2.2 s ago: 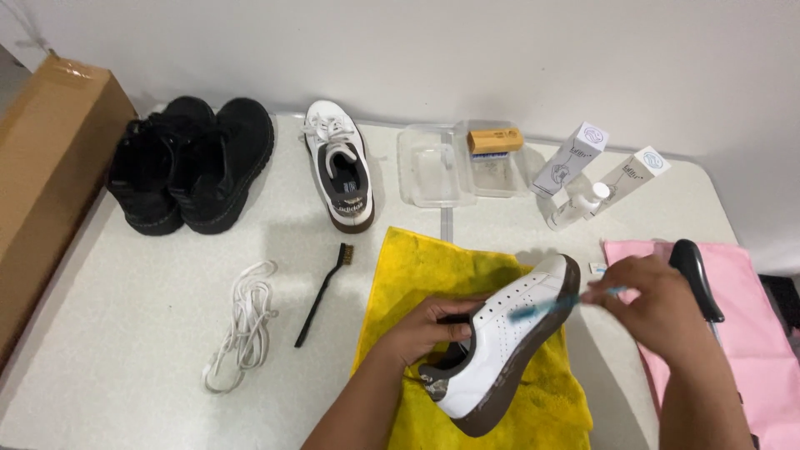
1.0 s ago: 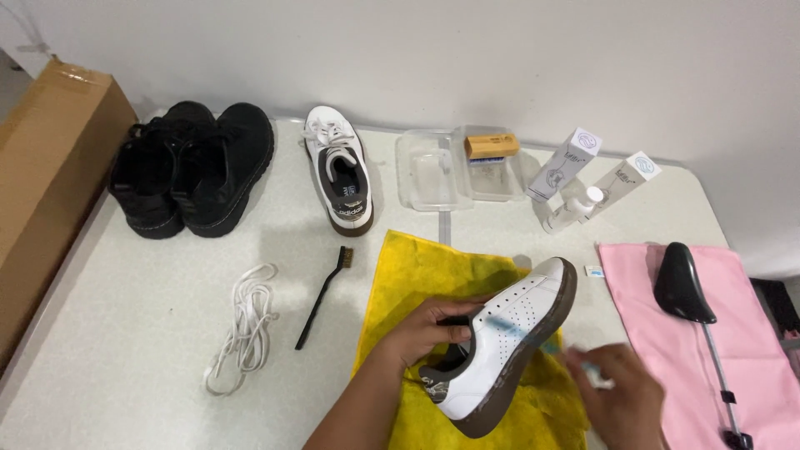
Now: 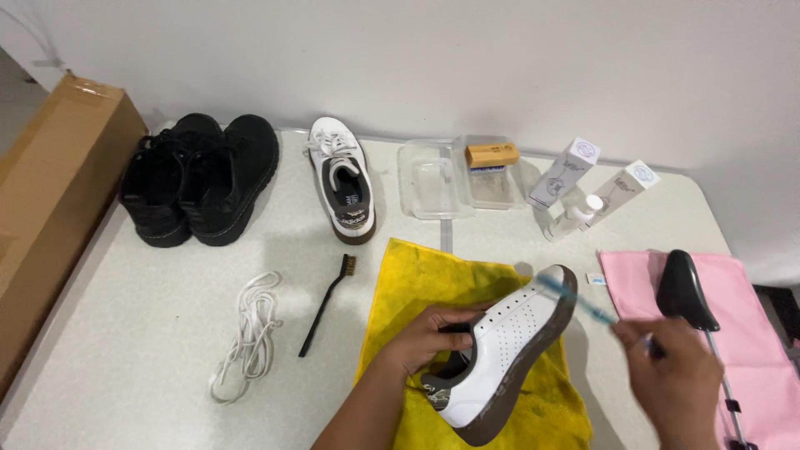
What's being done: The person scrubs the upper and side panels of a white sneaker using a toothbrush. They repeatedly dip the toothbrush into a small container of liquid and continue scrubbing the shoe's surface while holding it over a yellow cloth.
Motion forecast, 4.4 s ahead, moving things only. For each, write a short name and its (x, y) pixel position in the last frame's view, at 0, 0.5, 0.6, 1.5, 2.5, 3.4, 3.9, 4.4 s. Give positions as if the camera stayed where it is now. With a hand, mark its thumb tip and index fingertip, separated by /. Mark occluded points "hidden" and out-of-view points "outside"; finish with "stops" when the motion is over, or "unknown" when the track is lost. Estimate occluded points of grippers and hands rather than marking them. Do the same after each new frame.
blue toothbrush: (592, 310) (455, 173) (452, 168) (478, 200) (549, 339) (529, 368) (549, 337) (584, 314)
right hand: (620, 329)/(626, 328) (500, 189)/(471, 176) (494, 181)/(468, 166) (521, 193)/(510, 203) (579, 350)/(580, 341) (555, 381)/(556, 381) (572, 354)/(578, 356) (609, 325)/(620, 332)

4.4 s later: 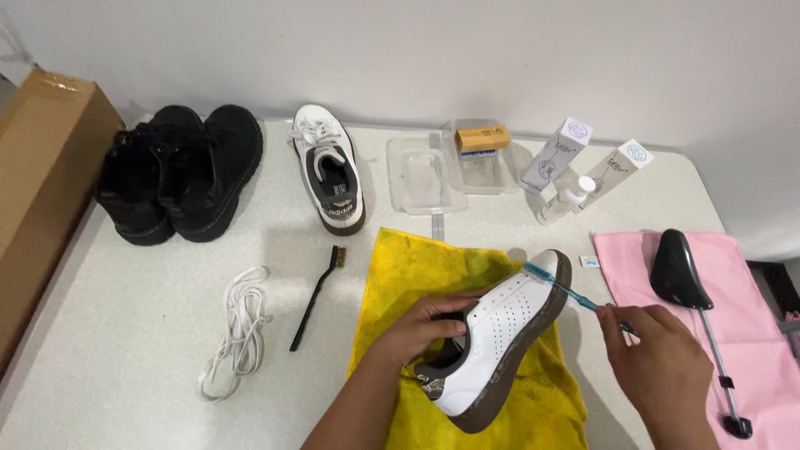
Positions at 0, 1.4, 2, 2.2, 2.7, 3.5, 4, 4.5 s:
blue toothbrush: (579, 299) (587, 317) (583, 314) (593, 309) (533, 374) (513, 378) (541, 322) (536, 305)
right hand: (604, 309)/(615, 316) (617, 324)/(615, 315) (606, 317)/(610, 307) (619, 314)/(621, 304) (554, 375)/(551, 362) (545, 372)/(538, 376) (565, 322)/(571, 315) (557, 313)/(564, 307)

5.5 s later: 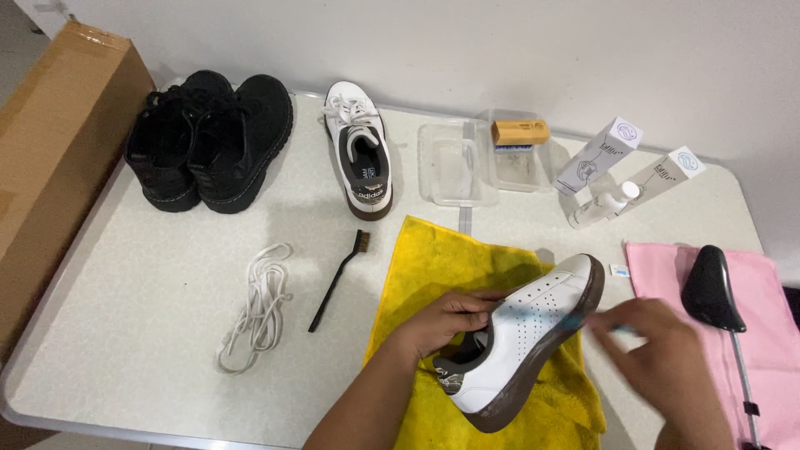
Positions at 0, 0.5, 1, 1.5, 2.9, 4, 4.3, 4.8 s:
blue toothbrush: (580, 321) (582, 330) (622, 293) (563, 359) (511, 411) (504, 404) (525, 389) (552, 370)
left hand: (489, 322)/(506, 307) (493, 324)/(513, 310) (491, 327)/(512, 310) (491, 322)/(510, 306) (494, 316)/(494, 338) (494, 314)/(495, 336) (494, 316)/(493, 338) (489, 312)/(488, 332)
right hand: (591, 327)/(597, 328) (611, 347)/(622, 343) (653, 311)/(656, 307) (593, 371)/(597, 363) (538, 404)/(547, 406) (544, 395)/(544, 401) (565, 385)/(556, 380) (580, 370)/(573, 360)

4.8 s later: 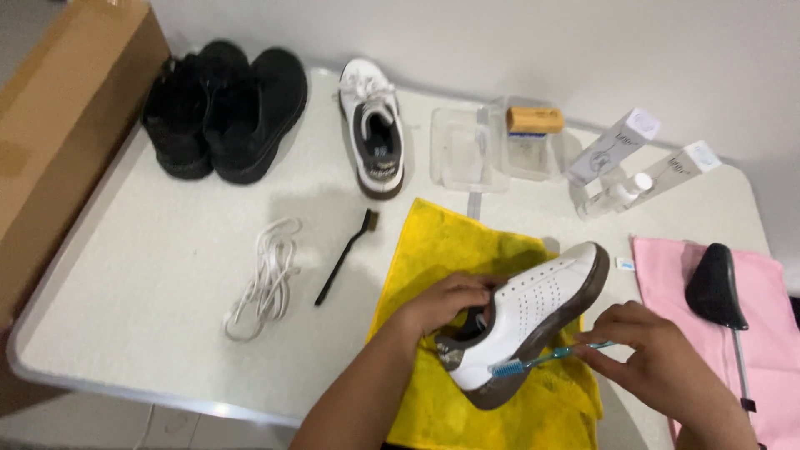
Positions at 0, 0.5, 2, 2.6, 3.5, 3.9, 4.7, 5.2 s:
blue toothbrush: (550, 356) (584, 318) (651, 282) (602, 318) (620, 290) (573, 347) (589, 308) (571, 298)
left hand: (490, 297)/(489, 317) (484, 300)/(484, 318) (482, 301)/(498, 301) (484, 303)/(501, 295) (492, 304)/(505, 304) (492, 302)/(506, 303) (488, 299)/(500, 305) (483, 298)/(503, 285)
right hand: (578, 357)/(572, 347) (608, 325)/(608, 312) (683, 306)/(680, 298) (625, 340)/(624, 335) (642, 309)/(641, 306) (600, 360)/(595, 356) (618, 306)/(619, 306) (607, 303)/(601, 296)

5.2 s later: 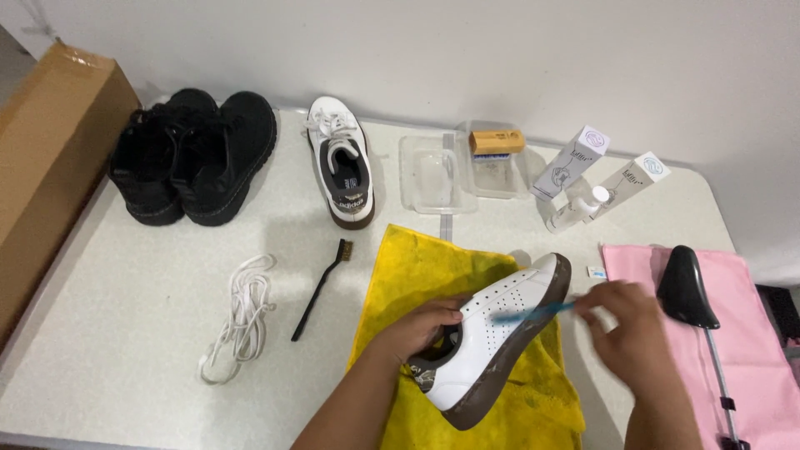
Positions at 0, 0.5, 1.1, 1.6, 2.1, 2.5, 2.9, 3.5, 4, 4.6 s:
blue toothbrush: (548, 310) (530, 335) (543, 323) (530, 313) (559, 290) (548, 207) (461, 148) (455, 180) (463, 181) (487, 181)
left hand: (461, 316)/(482, 301) (465, 315)/(485, 299) (466, 314)/(486, 301) (465, 321)/(487, 297) (456, 340)/(493, 301) (453, 336)/(488, 300) (458, 335)/(486, 300) stops
right hand: (582, 312)/(576, 306) (568, 326)/(550, 321) (597, 322)/(573, 308) (561, 314)/(547, 305) (602, 298)/(593, 287) (606, 237)/(579, 215) (501, 172)/(487, 159) (485, 180)/(471, 181) (497, 168)/(482, 173) (532, 175)/(508, 174)

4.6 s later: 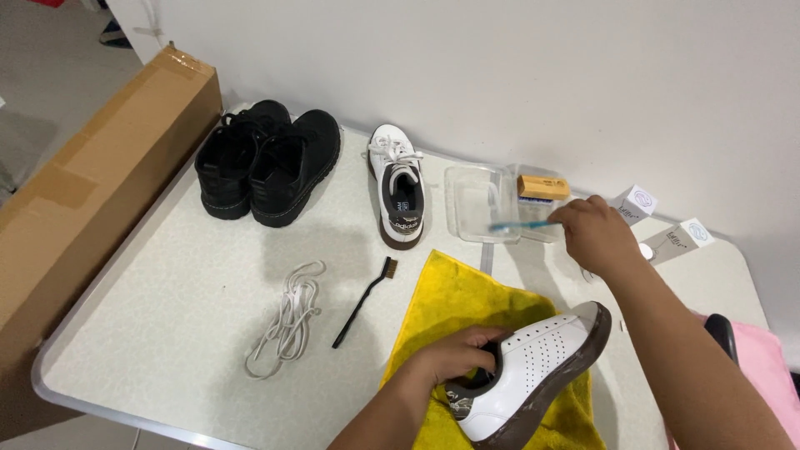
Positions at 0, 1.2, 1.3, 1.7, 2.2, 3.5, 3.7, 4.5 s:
blue toothbrush: (529, 225) (550, 410) (603, 378) (596, 390) (615, 404) (592, 372) (599, 368) (580, 372)
left hand: (495, 367)/(522, 342) (494, 355)/(517, 335) (492, 356)/(516, 336) (491, 355)/(515, 337) (513, 375)/(533, 359) (510, 346)/(530, 346) (509, 347)/(531, 344) (505, 367)/(526, 350)
right hand: (575, 226)/(550, 221) (581, 426)/(582, 425) (629, 401)/(638, 410) (617, 415)/(626, 424) (647, 424)/(655, 429) (609, 386)/(626, 403) (614, 379)/(639, 404) (595, 379)/(628, 389)

